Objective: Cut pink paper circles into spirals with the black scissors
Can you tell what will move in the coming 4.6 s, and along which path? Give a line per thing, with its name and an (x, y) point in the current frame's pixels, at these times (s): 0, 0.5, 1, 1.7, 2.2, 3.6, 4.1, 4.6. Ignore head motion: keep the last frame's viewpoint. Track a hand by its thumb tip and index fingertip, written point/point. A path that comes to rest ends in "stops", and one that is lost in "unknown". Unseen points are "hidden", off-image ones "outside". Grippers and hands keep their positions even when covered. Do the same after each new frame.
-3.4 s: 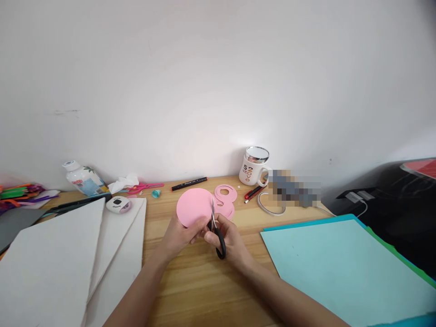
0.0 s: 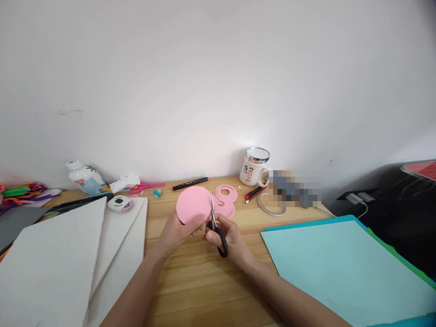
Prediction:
left hand: (204, 216)/(204, 221) (202, 213)/(194, 228) (206, 218)/(206, 218) (204, 216)/(199, 227) (203, 213)/(196, 228) (205, 218)/(203, 222) (207, 220)/(205, 215) (205, 218)/(203, 223)

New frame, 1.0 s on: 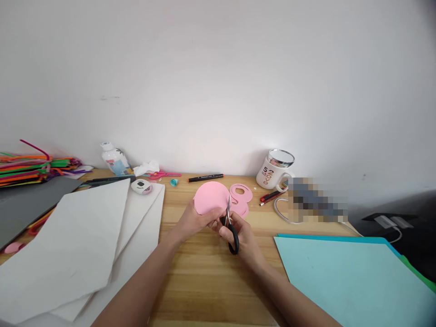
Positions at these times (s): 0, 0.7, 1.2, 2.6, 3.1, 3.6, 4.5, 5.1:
left hand: (223, 209)/(221, 210) (221, 208)/(213, 217) (220, 205)/(211, 217) (221, 210)/(217, 214) (222, 211)/(220, 207) (221, 210)/(217, 214) unknown

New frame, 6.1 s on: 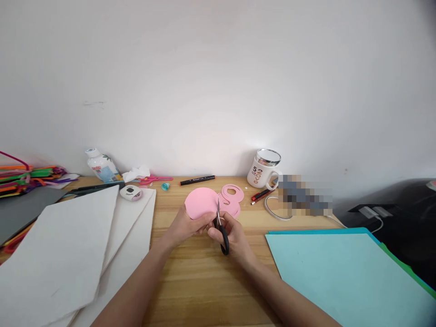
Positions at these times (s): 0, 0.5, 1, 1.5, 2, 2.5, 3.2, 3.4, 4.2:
left hand: (214, 214)/(213, 213) (212, 213)/(208, 219) (210, 211)/(204, 223) (211, 211)/(207, 220) (211, 212)/(208, 221) (210, 211)/(196, 227) (213, 213)/(205, 225) (212, 213)/(206, 224) (209, 211)/(199, 226)

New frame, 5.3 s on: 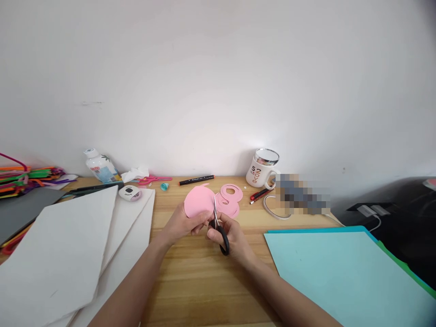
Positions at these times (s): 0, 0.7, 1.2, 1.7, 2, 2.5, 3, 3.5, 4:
left hand: (210, 214)/(209, 219) (208, 210)/(201, 223) (211, 213)/(207, 220) (210, 212)/(206, 220) (208, 210)/(198, 224) (211, 210)/(208, 221) (212, 213)/(207, 221) (208, 211)/(200, 224) (209, 211)/(202, 222)

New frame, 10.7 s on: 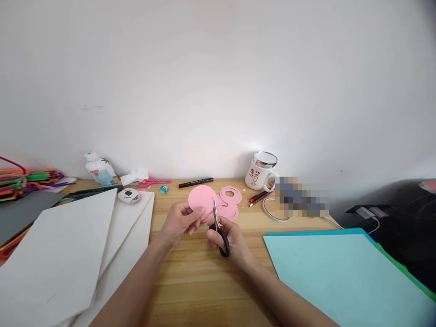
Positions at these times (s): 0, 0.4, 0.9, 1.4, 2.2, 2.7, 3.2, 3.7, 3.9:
left hand: (208, 211)/(197, 223) (209, 216)/(202, 226) (208, 214)/(206, 224) (207, 214)/(200, 225) (209, 214)/(203, 225) (208, 213)/(200, 224) (208, 210)/(200, 220) (209, 215)/(203, 224) (209, 215)/(203, 223)

